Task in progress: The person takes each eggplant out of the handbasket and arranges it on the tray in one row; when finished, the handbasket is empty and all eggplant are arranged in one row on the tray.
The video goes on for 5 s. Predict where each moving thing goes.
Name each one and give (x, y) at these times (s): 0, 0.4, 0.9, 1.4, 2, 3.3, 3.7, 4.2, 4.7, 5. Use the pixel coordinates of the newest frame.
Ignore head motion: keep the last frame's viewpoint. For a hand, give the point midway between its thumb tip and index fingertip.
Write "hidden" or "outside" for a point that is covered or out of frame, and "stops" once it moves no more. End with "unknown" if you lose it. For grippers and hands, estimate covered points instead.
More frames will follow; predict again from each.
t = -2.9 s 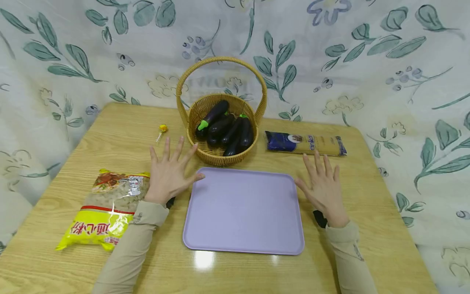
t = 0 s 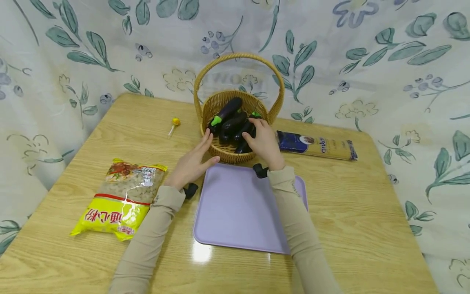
dark eggplant with green stem: (256, 127) (252, 126) (249, 121) (246, 120) (254, 113) (251, 159) (238, 175) (225, 186) (210, 193) (208, 195)
right hand: (241, 126) (242, 123) (242, 121) (241, 119) (251, 113) (247, 144) (231, 159) (220, 167) (216, 173) (215, 175)

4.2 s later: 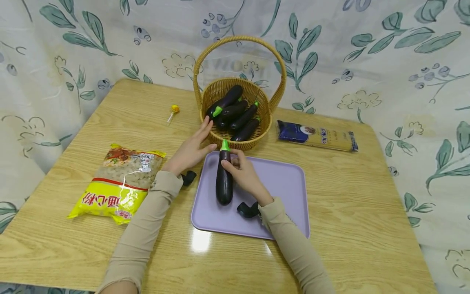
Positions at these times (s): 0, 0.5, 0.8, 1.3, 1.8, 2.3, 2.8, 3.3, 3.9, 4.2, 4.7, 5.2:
dark eggplant with green stem: (224, 176) (209, 182) stops
right hand: (219, 156) (215, 162) (214, 163) (219, 157) (232, 136) (244, 118) (246, 112) (243, 107) (237, 102) (236, 100) stops

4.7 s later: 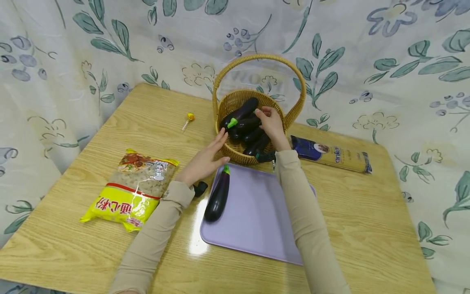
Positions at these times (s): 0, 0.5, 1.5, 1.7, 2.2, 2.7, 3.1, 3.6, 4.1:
purple eggplant with pale stem: (248, 124) (245, 125) (242, 122) (245, 126) (250, 125) (254, 131) (260, 142) (269, 157) (273, 167)
right hand: (254, 108) (252, 110) (251, 108) (253, 110) (255, 113) (260, 119) (265, 128) (271, 144) (269, 150)

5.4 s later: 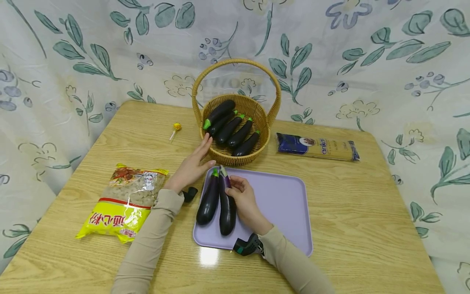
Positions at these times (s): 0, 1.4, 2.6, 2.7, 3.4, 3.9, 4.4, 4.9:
right hand: (223, 183) (241, 140) (248, 122) (247, 122) (239, 120) (238, 118) (235, 119) (230, 120)

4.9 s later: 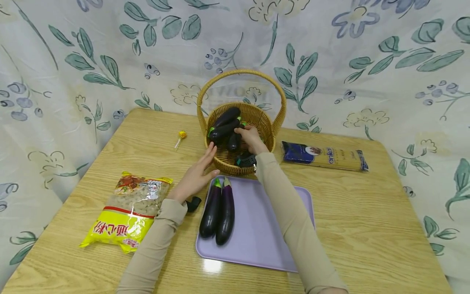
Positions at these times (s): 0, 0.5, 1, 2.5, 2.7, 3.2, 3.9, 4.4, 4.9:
dark eggplant with green stem: (236, 140) (244, 139) (246, 140) (249, 179) (249, 182) (248, 201) (247, 216) (243, 213) (243, 214)
right hand: (235, 127) (237, 127) (239, 122) (240, 132) (238, 137) (232, 159) (228, 178) (227, 177) (234, 174)

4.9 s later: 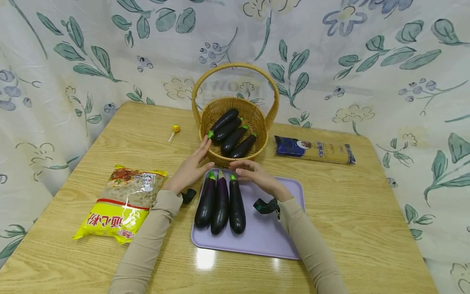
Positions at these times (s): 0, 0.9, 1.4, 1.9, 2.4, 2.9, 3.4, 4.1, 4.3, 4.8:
dark eggplant with green stem: (233, 141) (233, 141) (233, 141) (233, 141) (233, 141) (233, 141) (231, 143) (230, 141) (229, 137) (227, 132)
right hand: (228, 168) (237, 134) (240, 125) (240, 123) (236, 123) (229, 124) (228, 124) (225, 122) stops

